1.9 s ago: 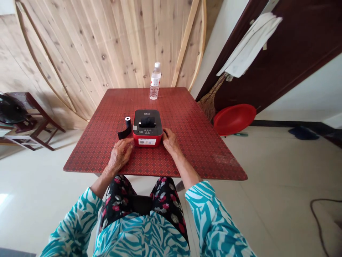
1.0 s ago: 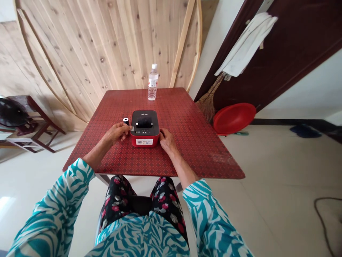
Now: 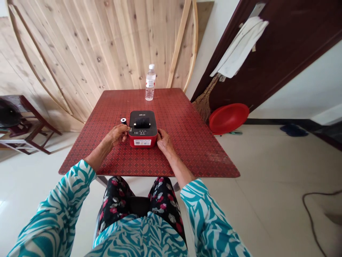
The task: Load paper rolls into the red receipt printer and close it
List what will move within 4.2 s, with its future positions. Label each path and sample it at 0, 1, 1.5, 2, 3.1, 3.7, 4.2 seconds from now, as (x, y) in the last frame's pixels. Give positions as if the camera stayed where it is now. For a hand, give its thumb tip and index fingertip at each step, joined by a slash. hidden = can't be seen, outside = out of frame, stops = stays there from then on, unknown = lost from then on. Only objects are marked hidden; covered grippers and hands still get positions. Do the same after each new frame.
black paper roll with white end: (123, 122) (123, 122) (123, 122) (123, 122) (123, 122) (126, 120) (153, 118)
black paper roll with white end: hidden (143, 122) (143, 122) (144, 118) (117, 120) stops
left hand: (130, 129)/(126, 130) (130, 119)/(130, 120) (140, 124)/(142, 123) (141, 122)/(143, 117) (115, 118)/(115, 111) (120, 122)/(121, 117) (139, 124)/(142, 117)

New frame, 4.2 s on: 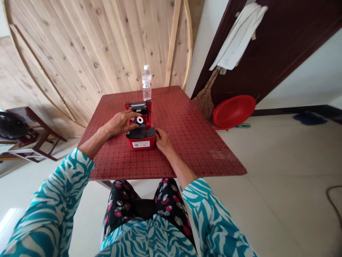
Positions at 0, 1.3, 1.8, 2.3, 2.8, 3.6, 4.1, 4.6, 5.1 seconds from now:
left hand: (136, 126)/(139, 119) (141, 127)/(141, 129) (140, 131)/(144, 132) (138, 134)/(140, 135) (127, 129)/(133, 126) (120, 137)/(126, 129) (121, 142)/(127, 136) (128, 130)/(125, 131) (127, 133)/(125, 134)
right hand: (155, 133)/(150, 131) (155, 134)/(150, 131) (156, 129)/(153, 127) (153, 102)/(146, 104) (155, 126)/(147, 125) (163, 124)/(158, 122) (155, 129)/(151, 129) stops

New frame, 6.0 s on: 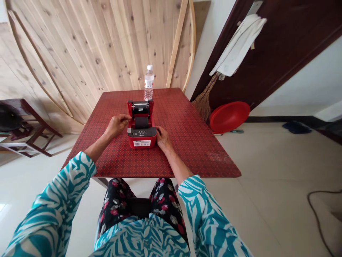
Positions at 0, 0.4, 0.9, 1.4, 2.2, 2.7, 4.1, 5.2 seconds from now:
black paper roll with white end: (141, 122) (140, 124) (143, 123) (136, 121) (121, 116) (121, 125) stops
black paper roll with white end: (116, 121) (116, 121) (116, 121) (116, 121) (116, 121) (115, 125) (116, 112) hidden
left hand: (128, 121)/(131, 120) (139, 125)/(143, 125) (136, 123)/(144, 121) unknown

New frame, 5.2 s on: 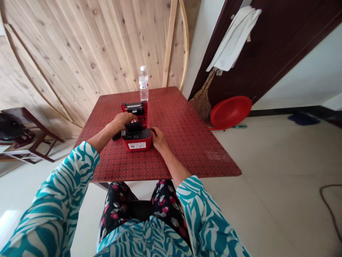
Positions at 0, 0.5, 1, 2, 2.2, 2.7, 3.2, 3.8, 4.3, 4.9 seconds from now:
right hand: (151, 131)/(147, 130) (151, 131)/(147, 130) (151, 106)/(150, 104) (153, 129)/(144, 127) (153, 131)/(145, 129) (160, 126)/(156, 125) (155, 127)/(150, 128) (154, 128)/(149, 129) stops

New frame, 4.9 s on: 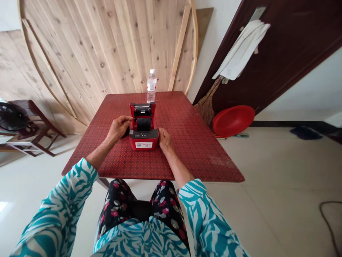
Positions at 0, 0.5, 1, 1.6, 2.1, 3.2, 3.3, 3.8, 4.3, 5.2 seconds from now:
black paper roll with white end: (127, 131) (127, 131) (127, 131) (127, 131) (127, 131) (120, 114) (124, 114) (142, 125) (142, 125) (143, 128)
black paper roll with white end: (143, 124) (145, 124) (144, 124) (111, 108) (118, 125) stops
left hand: (132, 124)/(133, 121) (135, 126)/(140, 123) (138, 127)/(146, 121) (112, 110)/(109, 105) (118, 128)/(117, 122) (123, 116)/(117, 111) (126, 118)/(122, 113) (135, 127)/(145, 125) (140, 128)/(147, 127) (140, 132)/(142, 133)
right hand: (160, 129)/(154, 131) (159, 128)/(153, 130) (159, 129)/(153, 130) (158, 130)/(153, 131) (158, 130)/(154, 131) (158, 129)/(153, 130) (158, 130)/(152, 130) (157, 130)/(152, 130) (157, 130)/(152, 130) (163, 120)/(159, 119)

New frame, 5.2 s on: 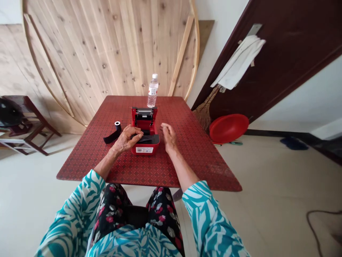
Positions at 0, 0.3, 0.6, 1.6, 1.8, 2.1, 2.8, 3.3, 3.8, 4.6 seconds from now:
left hand: (141, 136)/(142, 137) (141, 136)/(142, 137) (141, 136)/(142, 137) (132, 135)/(137, 133) (131, 137)/(135, 133) (126, 140)/(126, 136) (130, 134)/(131, 131) (132, 136)/(131, 132) (132, 136)/(132, 130) (130, 131)/(130, 128)
right hand: (164, 125)/(160, 123) (161, 106)/(156, 104) (162, 119)/(155, 116) (162, 135)/(152, 133) (165, 133)/(156, 130) (168, 131)/(163, 130) (161, 132)/(157, 133) stops

